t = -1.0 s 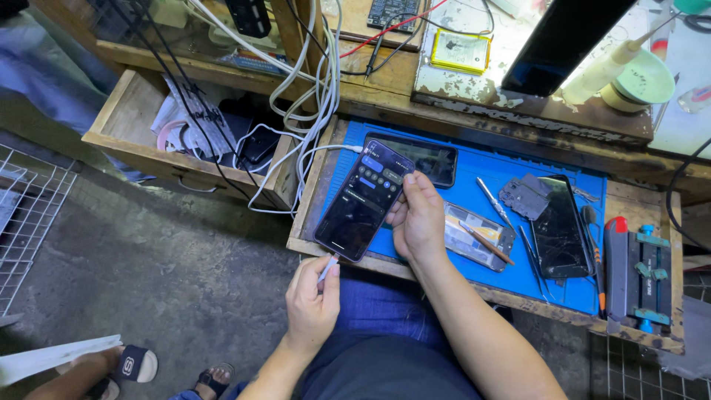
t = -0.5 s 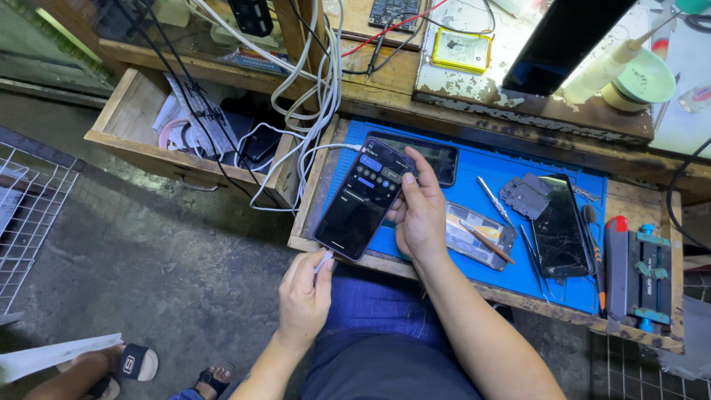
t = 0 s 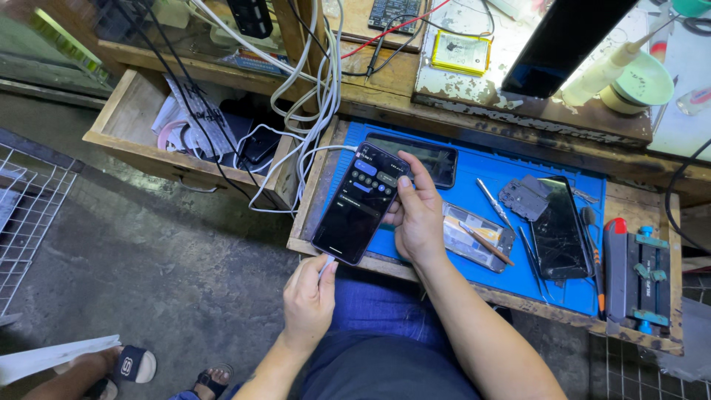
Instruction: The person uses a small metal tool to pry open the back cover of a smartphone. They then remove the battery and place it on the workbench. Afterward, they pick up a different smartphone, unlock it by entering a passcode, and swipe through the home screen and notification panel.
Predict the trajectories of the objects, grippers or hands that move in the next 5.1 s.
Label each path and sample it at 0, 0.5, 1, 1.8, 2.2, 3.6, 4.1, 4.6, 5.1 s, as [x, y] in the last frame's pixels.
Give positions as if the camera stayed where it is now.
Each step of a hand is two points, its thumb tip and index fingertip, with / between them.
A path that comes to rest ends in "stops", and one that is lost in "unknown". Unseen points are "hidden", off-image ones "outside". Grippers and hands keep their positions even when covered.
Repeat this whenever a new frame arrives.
smartphone with lit screen: [361, 203] [352, 221] [350, 226] [351, 226] [352, 226] [342, 223] stops
white charging cable: [325, 269] [332, 289] [345, 297] stops
left hand: [332, 262]/[329, 257] [325, 265]/[310, 250] [322, 233]/[344, 226] [321, 236]/[341, 225] [322, 236]/[342, 226] [312, 233]/[331, 216] stops
right hand: [402, 179]/[399, 153] [387, 191]/[381, 168] [380, 199]/[371, 171] [368, 210]/[369, 173] [362, 212]/[367, 174] [344, 272]/[383, 184] [366, 243]/[392, 184] [378, 270]/[370, 254] [372, 279]/[361, 264]

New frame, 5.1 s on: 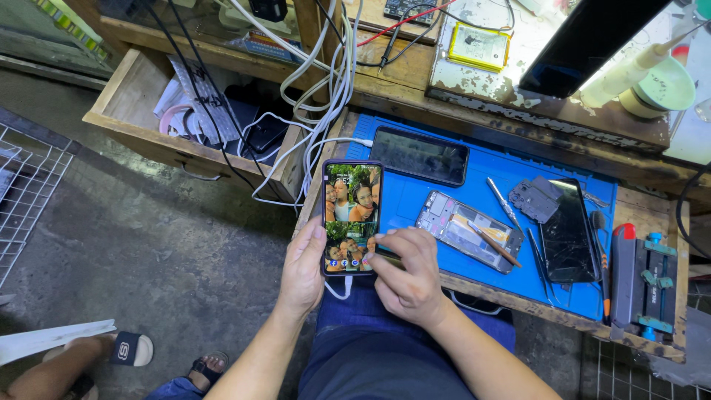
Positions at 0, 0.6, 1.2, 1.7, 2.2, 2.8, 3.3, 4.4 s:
right hand: [378, 273]/[370, 257] [377, 230]/[387, 190] [373, 230]/[381, 199] [368, 219]/[378, 186] [369, 215]/[378, 177] [382, 268]/[377, 249] [378, 269]/[372, 250] [536, 330]/[561, 282]

